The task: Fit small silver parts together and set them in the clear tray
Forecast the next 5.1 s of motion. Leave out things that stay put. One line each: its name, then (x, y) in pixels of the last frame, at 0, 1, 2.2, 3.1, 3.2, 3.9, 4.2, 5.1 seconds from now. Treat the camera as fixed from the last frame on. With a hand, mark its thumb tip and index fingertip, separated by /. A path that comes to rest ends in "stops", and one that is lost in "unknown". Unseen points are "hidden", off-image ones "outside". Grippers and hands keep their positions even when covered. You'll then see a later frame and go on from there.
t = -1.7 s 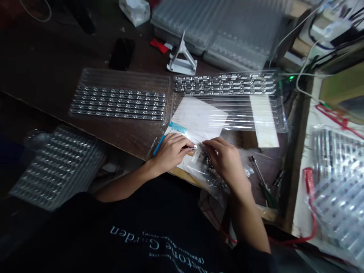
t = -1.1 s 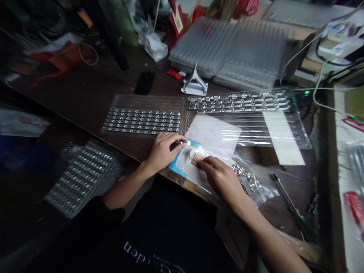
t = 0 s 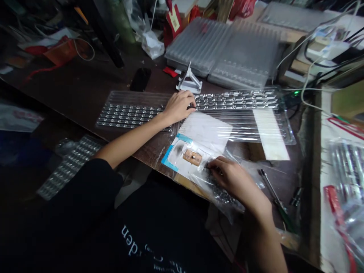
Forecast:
small silver cylindrical part: (192, 106) (190, 158) (183, 151) (198, 158) (198, 158) (180, 142) (168, 101) (166, 104)
left hand: (194, 109)/(194, 107) (190, 158)/(189, 157) (184, 152)/(186, 151) (199, 158)/(198, 158) (199, 159)/(198, 159) (181, 142)/(182, 135) (169, 103)/(172, 102) (202, 108)/(203, 106)
right hand: (214, 169)/(207, 169) (205, 159)/(198, 158) (193, 160)/(188, 158) (211, 167)/(209, 168) (212, 163)/(208, 163) (197, 161)/(190, 158) (198, 159)/(190, 151) (214, 168)/(212, 171)

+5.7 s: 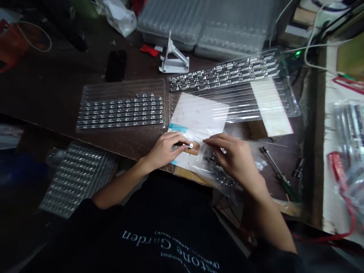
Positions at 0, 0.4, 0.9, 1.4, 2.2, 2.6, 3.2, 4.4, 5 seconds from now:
small silver cylindrical part: (188, 145) (187, 147) (185, 145) (182, 143) (195, 147) (192, 144) (190, 145) (152, 93) (152, 94)
left hand: (188, 146)/(189, 146) (188, 147)/(190, 147) (186, 144)/(186, 144) (183, 143)/(184, 142) (195, 148)/(194, 148) (191, 144)/(193, 145) (191, 146)/(191, 139) (154, 93)/(154, 95) (201, 88)/(200, 85)
right hand: (212, 144)/(202, 144) (203, 148)/(196, 149) (199, 147)/(193, 146) (197, 149)/(191, 147) (212, 153)/(211, 155) (224, 162)/(219, 161) (218, 151)/(212, 153) (209, 149)/(195, 149) (222, 157)/(216, 161)

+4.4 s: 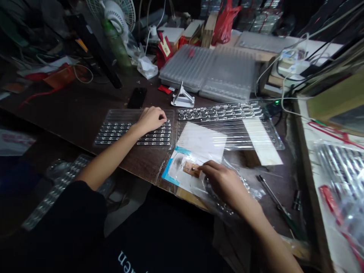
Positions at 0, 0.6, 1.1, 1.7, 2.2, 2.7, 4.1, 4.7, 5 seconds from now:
small silver cylindrical part: hidden (203, 117) (193, 157) (189, 165) (188, 168) (183, 163) (193, 164) (168, 144) (165, 114)
left hand: (165, 119)/(165, 120) (204, 119)/(203, 117) (191, 157)/(193, 157) (190, 168)/(191, 167) (190, 170)/(192, 168) (185, 167)/(187, 164) (196, 167)/(196, 162) (171, 145)/(172, 142) (167, 117)/(169, 115)
right hand: (210, 171)/(197, 170) (222, 181)/(216, 185) (218, 175)/(212, 176) (207, 172)/(200, 172) (202, 169)/(197, 169) (192, 171)/(187, 168) (208, 171)/(203, 169) (197, 171)/(188, 168) (199, 172)/(187, 170)

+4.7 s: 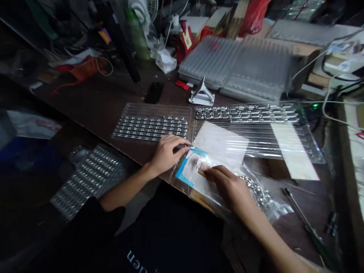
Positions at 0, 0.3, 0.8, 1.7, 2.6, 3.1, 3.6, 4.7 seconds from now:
small silver cylindrical part: (188, 146) (184, 113) (182, 116) hidden (182, 120) stops
small silver cylindrical part: hidden hidden hidden (233, 118) (206, 172) (197, 167) (211, 173) (209, 169)
left hand: (188, 146)/(189, 143) (184, 116)/(187, 114) (183, 118)/(183, 117) (233, 121)/(235, 120) (207, 173)/(208, 174) (198, 170)/(200, 167) (216, 176)/(215, 174) (212, 170)/(210, 169)
right hand: (213, 176)/(203, 172) (215, 178)/(202, 174) (236, 184)/(231, 184) (235, 183)/(228, 185) (222, 175)/(215, 172) (210, 177)/(200, 174) (225, 185)/(223, 184) (224, 174)/(217, 173)

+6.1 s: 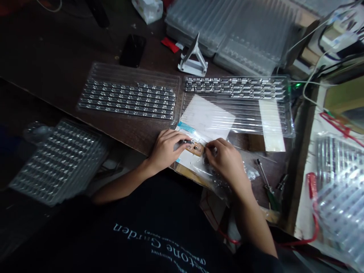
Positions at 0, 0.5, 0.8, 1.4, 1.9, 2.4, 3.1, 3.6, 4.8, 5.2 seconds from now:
small silver cylindrical part: (189, 142) (187, 143) (187, 142) (189, 142) (181, 133) (174, 85) (173, 88) (172, 84) hidden hidden
left hand: (189, 143)/(190, 141) (189, 144)/(190, 142) (188, 144)/(189, 141) (188, 143)/(188, 141) (183, 133)/(184, 131) (174, 86)/(177, 85) (174, 89)/(173, 88) (173, 86)/(172, 86) (215, 101)/(218, 102) (235, 98)/(237, 95)
right hand: (207, 148)/(206, 149) (206, 151)/(203, 151) (200, 160)/(191, 159) (204, 151)/(196, 146) (202, 151)/(192, 148) (199, 153)/(188, 149) (224, 162)/(217, 161) (220, 163)/(214, 160) (212, 160)/(209, 155) (211, 160)/(209, 161)

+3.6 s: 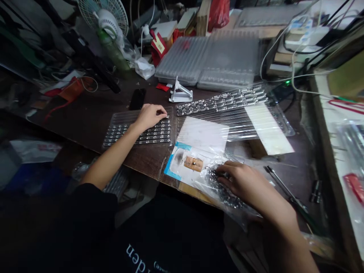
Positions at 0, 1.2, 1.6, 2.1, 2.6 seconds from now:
small silver cylindrical part: hidden hidden (220, 106) (200, 141) (190, 165)
left hand: (167, 116)/(166, 116) (202, 120)/(204, 119) (219, 113)/(221, 110) (198, 142)/(201, 140) (190, 165)/(191, 163)
right hand: (221, 176)/(215, 174) (210, 174)/(209, 170) (209, 174)/(209, 176) (215, 164)/(206, 161) (206, 166)/(199, 165)

